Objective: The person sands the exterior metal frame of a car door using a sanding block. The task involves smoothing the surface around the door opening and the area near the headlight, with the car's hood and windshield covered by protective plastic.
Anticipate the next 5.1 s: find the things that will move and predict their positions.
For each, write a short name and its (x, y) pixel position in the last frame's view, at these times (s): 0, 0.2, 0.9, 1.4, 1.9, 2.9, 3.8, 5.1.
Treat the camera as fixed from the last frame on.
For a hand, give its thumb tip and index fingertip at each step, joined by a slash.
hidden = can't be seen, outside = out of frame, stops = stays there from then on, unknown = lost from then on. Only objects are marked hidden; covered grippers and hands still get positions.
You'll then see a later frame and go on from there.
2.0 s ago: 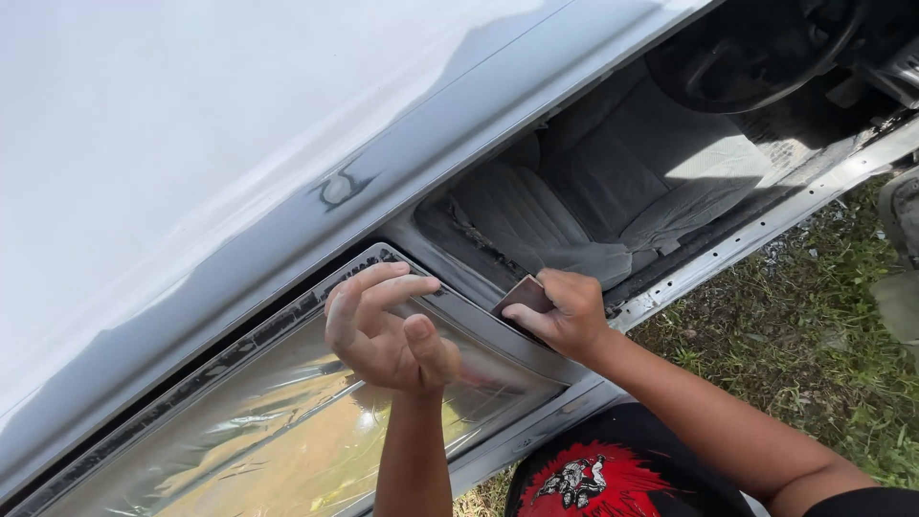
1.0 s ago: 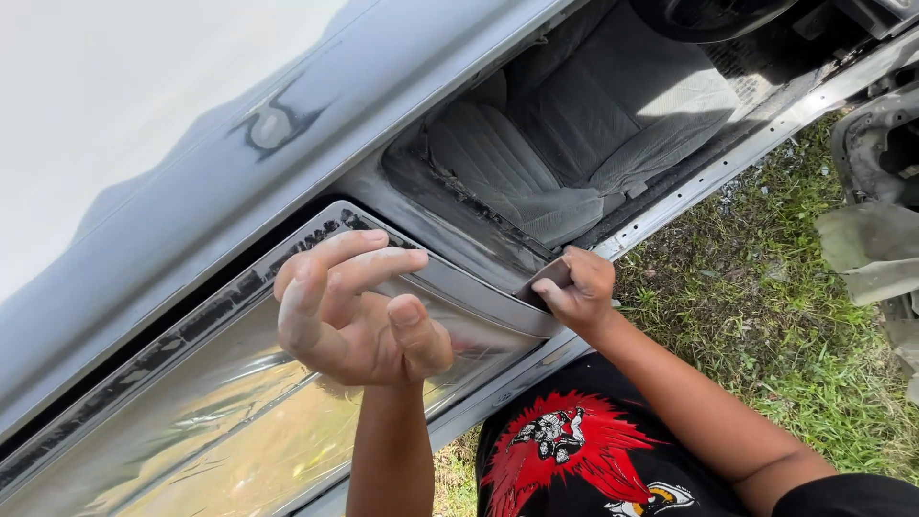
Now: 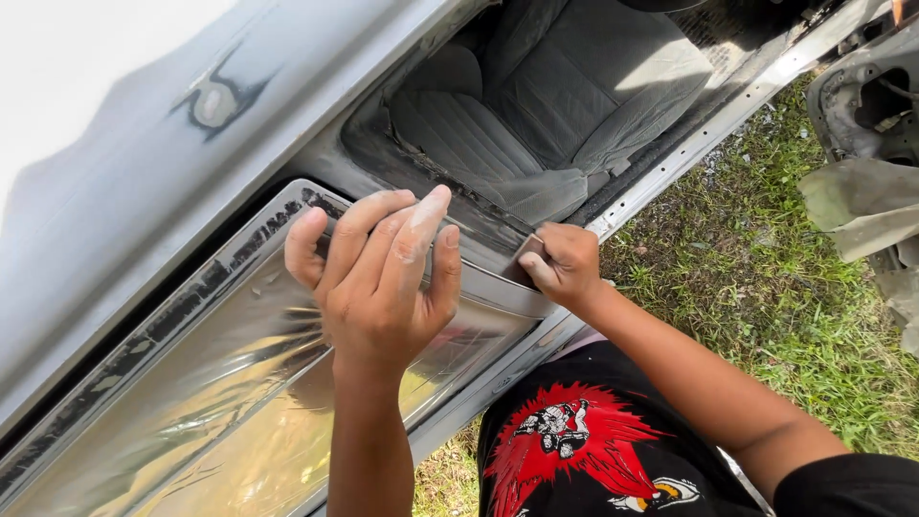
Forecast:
thin reddish-brown sanding block: (527, 256) (464, 207) (519, 253) (526, 263) (509, 252) (529, 276) (506, 239) (479, 222)
left hand: (446, 220)/(448, 196) (447, 223)/(436, 207) (441, 225)/(431, 203) (446, 228)/(434, 201) (445, 226)/(430, 201) (431, 234)/(424, 220) (421, 237)/(398, 206) (389, 276)/(299, 246)
right hand: (517, 248)/(543, 259) (444, 207)/(491, 222) (529, 232)/(550, 254) (527, 250)/(557, 261) (487, 259)/(538, 258) (509, 288)/(533, 266) (486, 249)/(531, 239) (453, 226)/(507, 230)

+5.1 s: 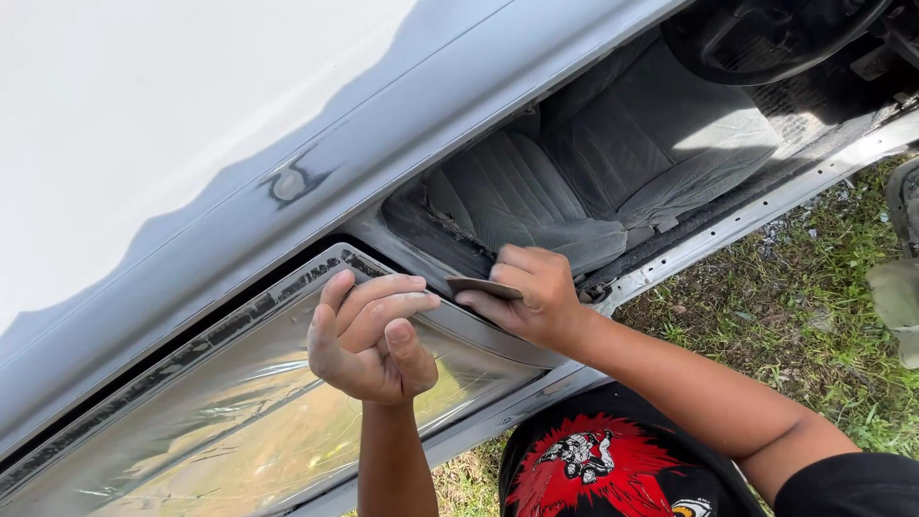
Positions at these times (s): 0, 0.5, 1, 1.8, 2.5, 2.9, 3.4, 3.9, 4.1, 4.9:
thin reddish-brown sanding block: (484, 289) (482, 293) (504, 289) (433, 256) (509, 292) (480, 272) (502, 286) (534, 314) (549, 324) (550, 325)
left hand: (391, 334)/(320, 306) (389, 332)/(318, 307) (391, 332)/(317, 304) (397, 327)/(336, 293) (391, 336)/(320, 309) (415, 324)/(342, 290) (491, 302)/(480, 266) (488, 309)/(483, 283) (492, 306)/(483, 282) (451, 331)/(428, 303)
right hand: (460, 290)/(509, 299) (458, 300)/(509, 302) (477, 292)/(493, 297) (412, 264)/(455, 263) (482, 293)/(507, 302) (448, 277)/(478, 280) (480, 299)/(514, 304) (506, 320)/(546, 321) (525, 328)/(562, 329) (521, 330)/(561, 331)

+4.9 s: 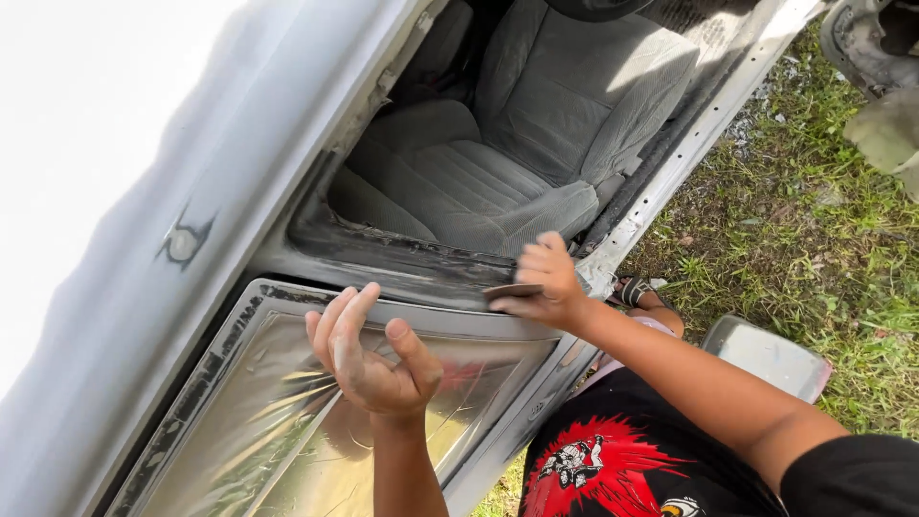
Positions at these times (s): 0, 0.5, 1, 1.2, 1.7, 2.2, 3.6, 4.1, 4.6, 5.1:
thin reddish-brown sanding block: (513, 292) (489, 285) (464, 281) (484, 283) (544, 291) (544, 289) (536, 277) (509, 282) (502, 283) (521, 288)
left hand: (396, 326)/(358, 306) (371, 342)/(309, 358) (369, 340)/(307, 358) (369, 335)/(308, 355) (375, 334)/(311, 347) (376, 329)/(312, 341) (389, 315)/(332, 319) (394, 314)/(334, 321) stops
right hand: (486, 306)/(527, 294) (462, 300)/(502, 293) (437, 298)/(472, 285) (461, 298)/(492, 286) (522, 301)/(541, 297) (520, 303)/(555, 293) (507, 293)/(532, 276) (489, 301)/(523, 283) (480, 309)/(515, 268) (506, 308)/(532, 253)

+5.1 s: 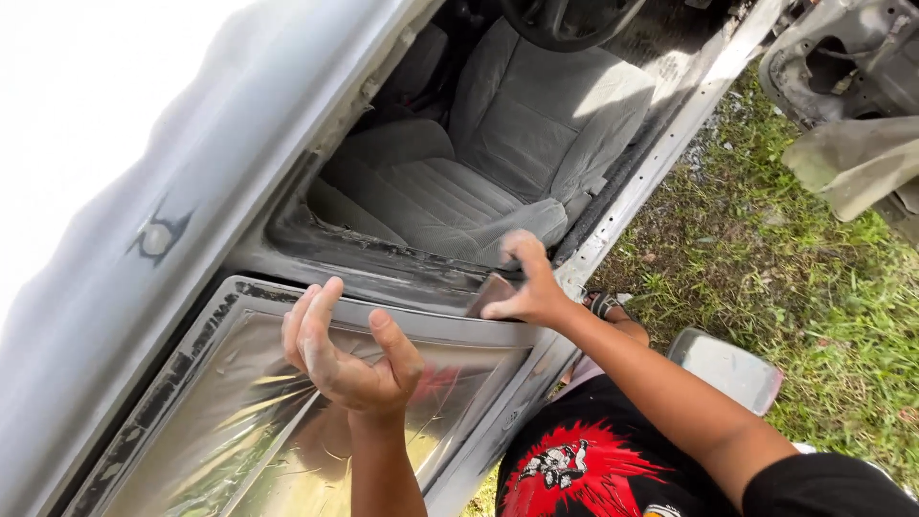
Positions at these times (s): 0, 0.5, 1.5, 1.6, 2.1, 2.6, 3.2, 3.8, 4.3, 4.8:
thin reddish-brown sanding block: (494, 296) (489, 295) (367, 247) (385, 221) (538, 297) (533, 295) (479, 299) (534, 298) (517, 296) (524, 282)
left hand: (372, 314)/(312, 318) (372, 316)/(310, 318) (366, 318)/(306, 322) (365, 316)/(307, 318) (374, 315)/(324, 319) (428, 281)/(418, 265) (431, 277)/(424, 262) (431, 283)/(411, 272) (430, 283)/(401, 266) (430, 284)/(382, 268)
right hand: (479, 315)/(505, 262) (480, 311)/(506, 261) (362, 256)/(378, 244) (383, 225)/(389, 223) (548, 311)/(532, 288) (541, 315)/(523, 287) (483, 327)/(465, 296) (544, 319)/(525, 292) (530, 332)/(506, 312) (518, 321)/(499, 303)

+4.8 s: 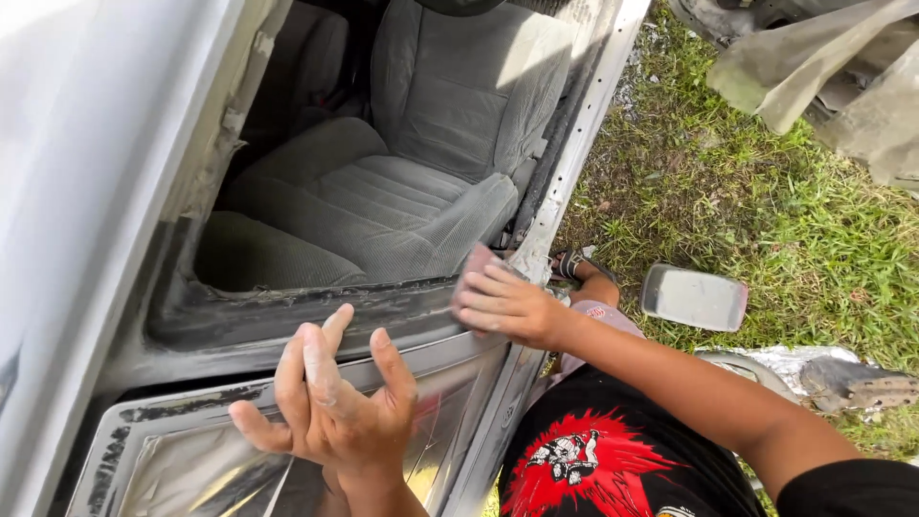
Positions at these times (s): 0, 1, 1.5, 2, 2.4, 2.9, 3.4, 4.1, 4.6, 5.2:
thin reddish-brown sanding block: (482, 284) (520, 275) (493, 308) (511, 290) (528, 271) (546, 265) (475, 271) (513, 263) (522, 261) (490, 275)
left hand: (372, 333)/(309, 334) (385, 327)/(358, 312) (439, 298)/(431, 296) (439, 297)/(430, 298) (435, 298)/(428, 296) (429, 297)/(427, 295) (428, 308)/(425, 304) (435, 305)/(435, 300) (435, 305)/(434, 301) (427, 308)/(431, 293)
right hand: (487, 327)/(462, 314) (526, 295)/(505, 269) (509, 331)/(479, 305) (522, 317)/(495, 284) (546, 306)/(521, 272) (553, 266)/(547, 251) (491, 307)/(461, 255) (521, 303)/(506, 254) (530, 294)/(513, 246) (500, 312)/(474, 264)

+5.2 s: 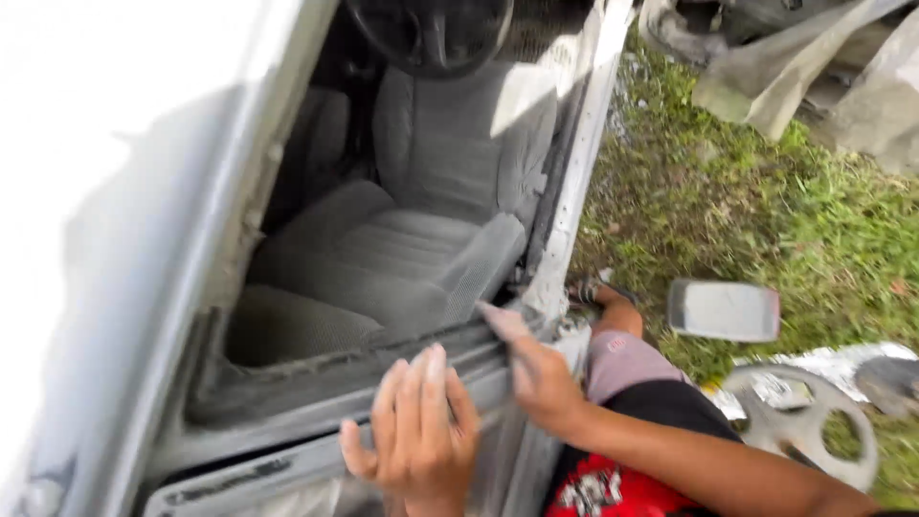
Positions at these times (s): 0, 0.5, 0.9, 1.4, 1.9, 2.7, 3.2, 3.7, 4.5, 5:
thin reddish-brown sanding block: (501, 320) (491, 341) (520, 331) (450, 364) (406, 373) (458, 353) (393, 363) (421, 344) (436, 355) (452, 349)
left hand: (440, 367)/(442, 352) (420, 388)/(397, 380) (412, 418)/(382, 433) (410, 464)/(382, 471) (339, 485)/(290, 498) (351, 459)/(306, 463) (360, 453)/(314, 455) (360, 451)/(312, 453) (342, 434)/(318, 437) (354, 434)/(316, 437)
right hand: (516, 355)/(484, 311) (499, 374)/(473, 342) (533, 353)/(512, 327) (467, 381)/(441, 363) (430, 389)/(391, 384) (463, 374)/(436, 352) (394, 391)/(373, 371) (429, 367)/(403, 347) (437, 382)/(414, 370) (456, 377)/(439, 358)

